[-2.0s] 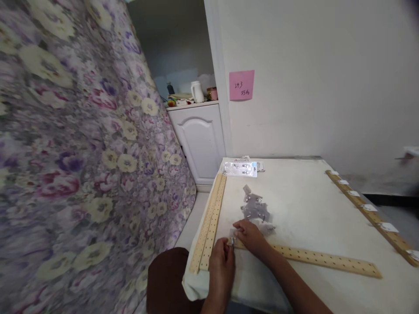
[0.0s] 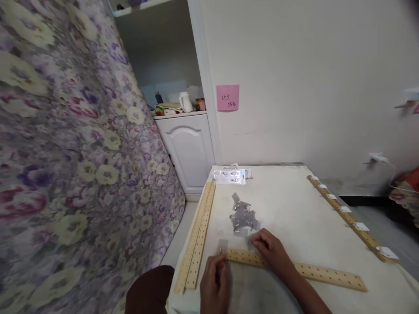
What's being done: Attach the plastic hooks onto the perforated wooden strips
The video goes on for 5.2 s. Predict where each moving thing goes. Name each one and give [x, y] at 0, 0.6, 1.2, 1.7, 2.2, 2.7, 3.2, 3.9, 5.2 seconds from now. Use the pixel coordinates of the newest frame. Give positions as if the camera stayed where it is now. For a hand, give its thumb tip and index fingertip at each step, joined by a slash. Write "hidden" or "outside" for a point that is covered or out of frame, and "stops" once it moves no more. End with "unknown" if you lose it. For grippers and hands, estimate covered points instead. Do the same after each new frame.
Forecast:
clear plastic adhesive hook: [251, 242] [243, 248] [246, 255] [237, 253] stops
left hand: [226, 265]/[227, 258] [243, 253]/[247, 258] [241, 261]/[243, 266] [236, 270]/[238, 276] [234, 281]/[238, 267] [233, 280]/[237, 264] stops
right hand: [254, 240]/[253, 245] [252, 249]/[249, 253] [252, 250]/[251, 253] [242, 248]/[238, 248] [241, 246]/[238, 245] [242, 246]/[240, 246] [243, 245]/[241, 246] [242, 246]/[240, 245] [240, 248]/[239, 244]

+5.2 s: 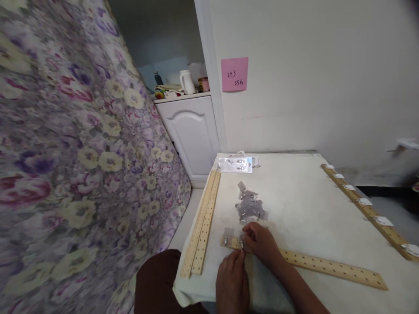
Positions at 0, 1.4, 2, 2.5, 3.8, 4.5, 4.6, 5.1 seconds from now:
perforated wooden strip: [297, 259] [297, 259] [297, 259] [297, 259] [278, 251] stops
clear plastic adhesive hook: [243, 240] [243, 239] [242, 238] [241, 239] [233, 224] stops
clear plastic adhesive hook: hidden hidden hidden hidden [264, 229] [268, 229] [272, 229] [269, 257]
left hand: [240, 270]/[245, 253] [239, 270]/[244, 253] [239, 269]/[244, 253] [239, 271]/[244, 255] [238, 271]/[246, 262] [238, 266]/[245, 261] [237, 266]/[245, 261] [264, 266]/[266, 263]
right hand: [245, 238]/[244, 233] [247, 233]/[244, 232] [245, 238]/[244, 232] [246, 234]/[244, 231] [275, 251]/[272, 244] [277, 228]/[273, 229] [282, 228]/[278, 228] [276, 252]/[275, 252]

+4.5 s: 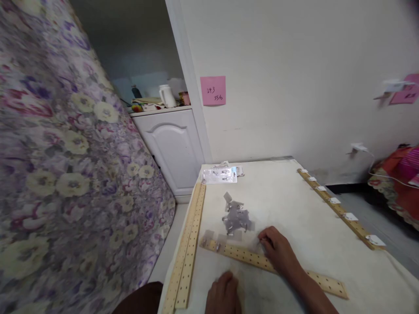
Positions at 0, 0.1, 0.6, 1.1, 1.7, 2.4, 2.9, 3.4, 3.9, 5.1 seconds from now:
clear plastic adhesive hook: [257, 242] [260, 241] [258, 273] [252, 285] [253, 284] [241, 249] [240, 246] stops
left hand: [228, 290]/[236, 282] [228, 290]/[236, 282] [255, 285]/[257, 281] [247, 282]/[249, 301] [248, 279]/[247, 301] [237, 266]/[239, 271] [234, 261]/[238, 262] [235, 263]/[238, 264] stops
right hand: [265, 240]/[261, 241] [270, 239]/[266, 239] [265, 266]/[264, 267] [262, 278]/[259, 273] [257, 273]/[256, 273] [243, 243]/[243, 244] [244, 241]/[244, 244] [244, 243]/[245, 246] [243, 246]/[242, 245] [239, 250]/[242, 245]

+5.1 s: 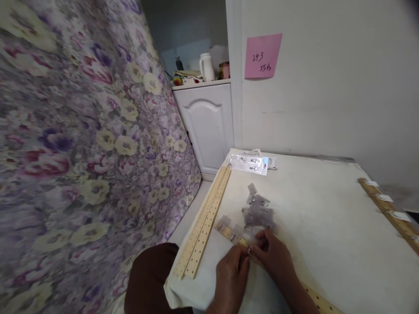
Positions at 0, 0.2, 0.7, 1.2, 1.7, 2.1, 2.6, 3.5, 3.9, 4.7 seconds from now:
clear plastic adhesive hook: hidden hidden hidden hidden [273, 229] [267, 226] [270, 222] [273, 250] [272, 258] [272, 258]
left hand: [246, 258]/[250, 260] [244, 257]/[244, 255] [245, 257]/[249, 251] [246, 259]/[254, 254] [244, 260]/[250, 257] [244, 257]/[248, 259] [243, 255]/[247, 258] [269, 274]/[272, 268] [268, 268]/[271, 274] [264, 275]/[268, 280]
right hand: [253, 246]/[257, 242] [253, 246]/[258, 242] [253, 246]/[258, 241] [254, 246]/[257, 241] [280, 245]/[276, 247] [270, 235]/[263, 227] [276, 226]/[274, 230] [275, 263]/[276, 270] [273, 264]/[273, 270] [278, 256]/[273, 253]

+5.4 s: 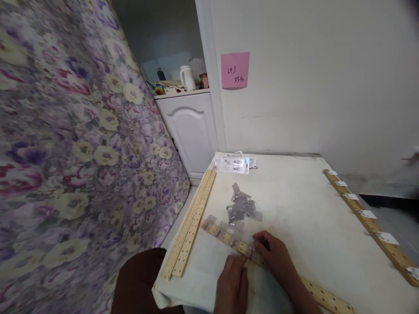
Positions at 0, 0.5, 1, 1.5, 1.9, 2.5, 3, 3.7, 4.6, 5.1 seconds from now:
clear plastic adhesive hook: [257, 215] [257, 215] [257, 215] [257, 215] [257, 215] [257, 215] [251, 214] [260, 226] [257, 266] [267, 275]
left hand: [245, 270]/[251, 260] [245, 275]/[252, 257] [245, 274]/[251, 257] [244, 274]/[252, 256] [244, 273]/[252, 259] [245, 273]/[251, 259] [243, 271]/[251, 269] [243, 274]/[251, 270] [255, 268]/[255, 276] [264, 284]/[264, 288]
right hand: [257, 242]/[254, 241] [258, 243]/[254, 241] [256, 244]/[254, 239] [254, 247]/[254, 240] [254, 248]/[254, 240] [272, 244]/[269, 242] [255, 218]/[250, 213] [264, 224]/[262, 223] [263, 269]/[253, 266] [275, 269]/[271, 264]

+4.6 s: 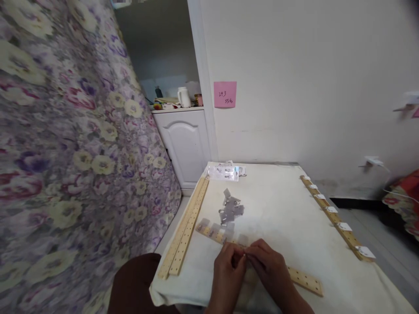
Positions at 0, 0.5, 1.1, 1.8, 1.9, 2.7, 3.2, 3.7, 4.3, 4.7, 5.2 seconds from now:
clear plastic adhesive hook: [245, 254] [253, 261] [262, 252] stops
left hand: [244, 255]/[244, 262] [251, 267]/[251, 272] [256, 266]/[260, 270] [255, 276]/[262, 264] [255, 276]/[262, 263] [254, 277]/[261, 263] [254, 276]/[261, 263] [255, 275]/[261, 263] [254, 275]/[261, 263] [255, 277]/[262, 264] [254, 280]/[263, 281]
right hand: [250, 256]/[242, 255] [260, 255]/[258, 254] [266, 246]/[262, 247] [262, 244]/[260, 245] [262, 244]/[260, 244] [262, 246]/[260, 244] [262, 251]/[260, 243] stops

